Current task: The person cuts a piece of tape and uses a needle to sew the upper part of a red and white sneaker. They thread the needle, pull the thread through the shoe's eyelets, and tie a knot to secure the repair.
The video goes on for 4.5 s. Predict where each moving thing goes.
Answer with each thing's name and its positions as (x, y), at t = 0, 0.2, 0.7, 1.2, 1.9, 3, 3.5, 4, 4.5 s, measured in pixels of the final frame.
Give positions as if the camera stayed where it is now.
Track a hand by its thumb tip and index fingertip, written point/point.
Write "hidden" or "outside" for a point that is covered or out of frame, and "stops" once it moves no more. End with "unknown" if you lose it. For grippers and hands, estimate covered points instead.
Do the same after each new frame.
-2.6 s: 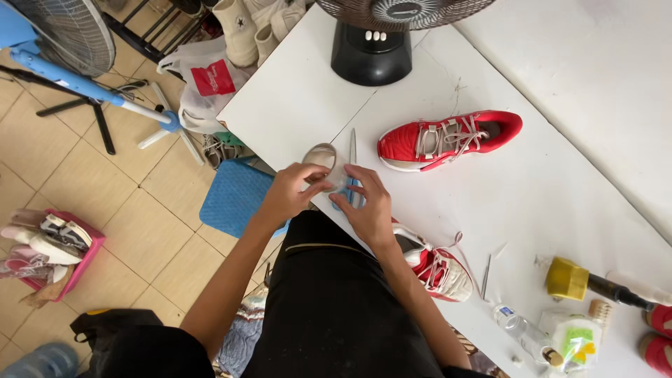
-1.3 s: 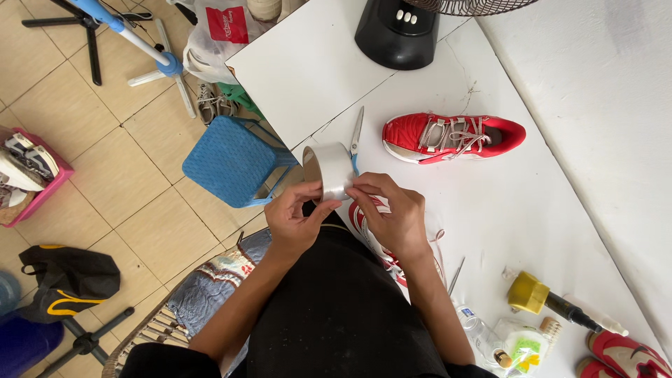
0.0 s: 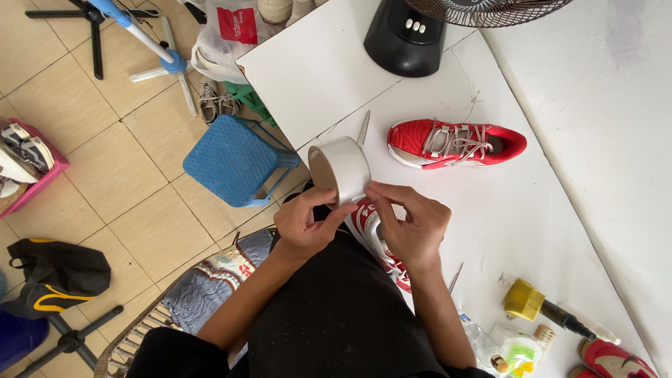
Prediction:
roll of clear tape: (339, 171) (339, 172) (334, 172) (322, 176) (296, 218) (312, 185) (309, 172) (320, 170) (313, 169)
left hand: (348, 208)/(328, 193) (353, 206)/(334, 193) (344, 200)/(327, 187) (346, 193)/(337, 167) (306, 193)/(307, 199) (339, 169)/(330, 140) (339, 164)/(344, 137) (345, 153)/(348, 144) (338, 155)/(348, 127)
right hand: (375, 190)/(374, 186) (377, 186)/(376, 186) (366, 190)/(374, 184) (345, 182)/(344, 181) (320, 186)/(325, 181) (334, 134)/(337, 132) (341, 131)/(340, 130) (349, 127)/(350, 123) (343, 175)/(355, 174)

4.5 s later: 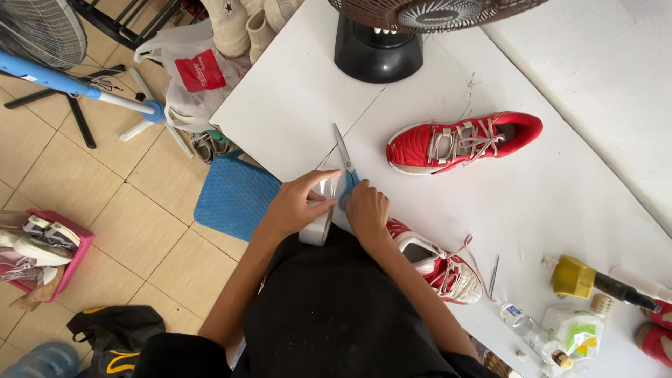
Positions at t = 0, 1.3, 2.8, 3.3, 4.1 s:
roll of clear tape: (316, 227) (321, 255) (320, 257) (336, 202) (453, 275)
blue-handled scissors: (349, 171) (377, 224) (351, 166) (370, 180) (370, 180)
small piece of clear tape: hidden (341, 199) (347, 179) (397, 213) (514, 327)
left hand: (337, 203)/(340, 171) (348, 236)/(348, 186) (354, 237)/(339, 166) (341, 219)/(331, 209) (511, 318)/(501, 316)
right hand: (349, 202)/(361, 198) (393, 251)/(389, 233) (348, 185)/(349, 179) (397, 207)/(402, 206) (517, 339)/(517, 342)

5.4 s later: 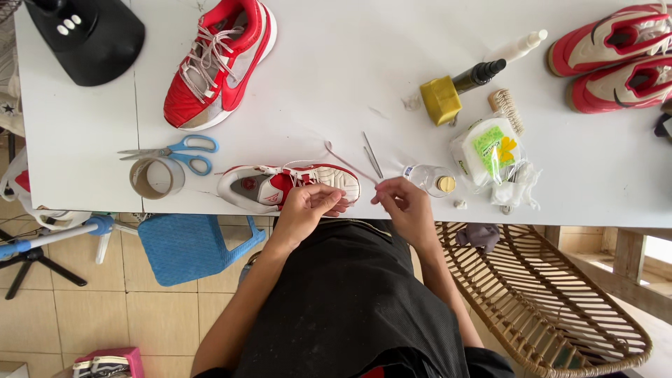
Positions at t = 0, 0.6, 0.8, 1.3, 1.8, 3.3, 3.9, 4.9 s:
small piece of clear tape: (342, 202) (351, 204) (356, 207) (361, 205) (362, 203) (358, 211) (360, 217) (357, 232)
white and red shoelace: (336, 155) (351, 166) (356, 168) stops
left hand: (342, 194)/(345, 193) (345, 199)/(354, 194) (348, 201)/(358, 194) (352, 199)/(363, 193) (358, 203)/(367, 192) (358, 208)/(360, 206) (361, 215)/(361, 208) (356, 223)/(359, 223)
right hand: (378, 194)/(377, 187) (368, 204)/(370, 198) (365, 203)/(367, 199) (371, 199)/(373, 199) (368, 198)/(371, 197) (361, 208)/(360, 202) (363, 212)/(362, 207) (369, 222)/(364, 225)

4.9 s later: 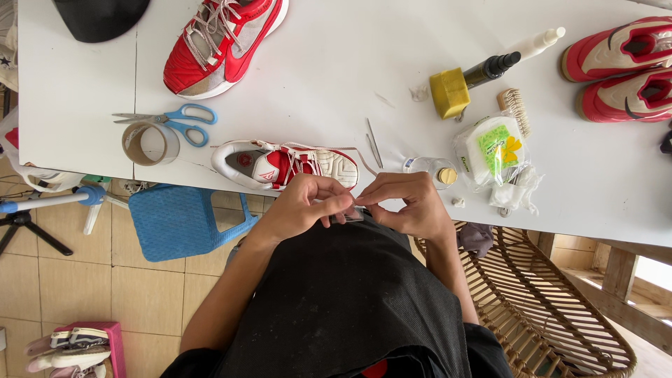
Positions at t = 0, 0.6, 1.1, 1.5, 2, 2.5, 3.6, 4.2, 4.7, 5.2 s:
small piece of clear tape: (353, 213) (351, 200) (350, 199) (351, 207) (342, 211) (343, 217) (338, 217) (339, 199) (344, 190) (347, 188)
left hand: (353, 203)/(355, 205) (352, 199)/(351, 196) (352, 202)/(348, 199) (351, 206)/(350, 202) (342, 206)/(345, 203) (349, 209)/(347, 208) (339, 210)/(337, 212) (342, 226)/(341, 200) (345, 192)/(347, 187) (339, 188)/(339, 184)
right hand: (366, 204)/(360, 206) (361, 197)/(356, 194) (359, 193)/(358, 195) (357, 197)/(358, 198) (350, 196)/(355, 199) (351, 202)/(353, 202) (339, 213)/(340, 203) (340, 200)/(346, 192) (344, 191)/(349, 185) (343, 187)/(346, 188)

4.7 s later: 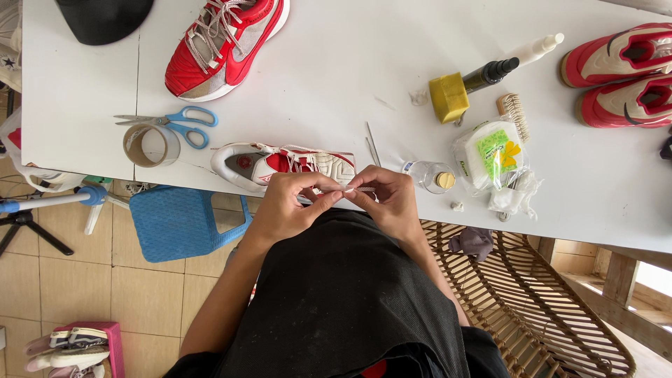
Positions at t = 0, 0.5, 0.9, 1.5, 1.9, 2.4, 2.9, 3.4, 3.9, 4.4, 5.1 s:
small piece of clear tape: (342, 193) (345, 191) (338, 195) (338, 197) (336, 197) (335, 198) (331, 203) (335, 208) (345, 207) (347, 215) (338, 230)
left hand: (343, 195)/(345, 190) (337, 191)/(337, 187) (338, 194)/(338, 188) (345, 200)/(345, 194) (340, 196)/(342, 195) (335, 198)/(338, 198) (343, 209)/(338, 195) (343, 211)/(340, 200) (350, 218)/(345, 204) (344, 213)/(340, 192) (336, 222)/(342, 210)
right hand: (343, 194)/(348, 188) (342, 190)/(345, 191) (345, 191)/(348, 192) (348, 200)/(347, 195) (343, 199)/(345, 193) (342, 197)/(343, 193) (341, 202)/(345, 196) (344, 206)/(350, 201) (351, 201)/(357, 196) (350, 207)/(355, 204) (342, 218)/(344, 217)

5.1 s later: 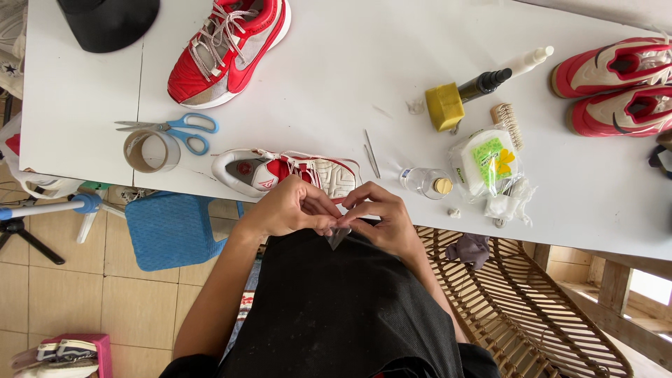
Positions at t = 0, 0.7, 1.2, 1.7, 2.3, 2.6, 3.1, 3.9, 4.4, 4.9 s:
small piece of clear tape: (337, 235) (337, 218) (338, 213) (341, 207) (345, 199) (345, 195) (345, 193) (347, 201) stops
left hand: (335, 227)/(341, 215) (333, 217)/(321, 202) (327, 213)/(321, 207) (344, 210)/(344, 202) (342, 201)/(347, 187) (339, 202)/(343, 188) (342, 200)/(341, 183) (347, 204)/(343, 192) (346, 206)/(342, 197) (348, 206)/(344, 200)
right hand: (341, 223)/(343, 222) (335, 221)/(341, 213) (336, 215)/(338, 207) (342, 208)/(346, 201) (345, 202)/(348, 196) (342, 210)/(348, 191) (344, 203)/(349, 190) (347, 205)/(351, 199) stops

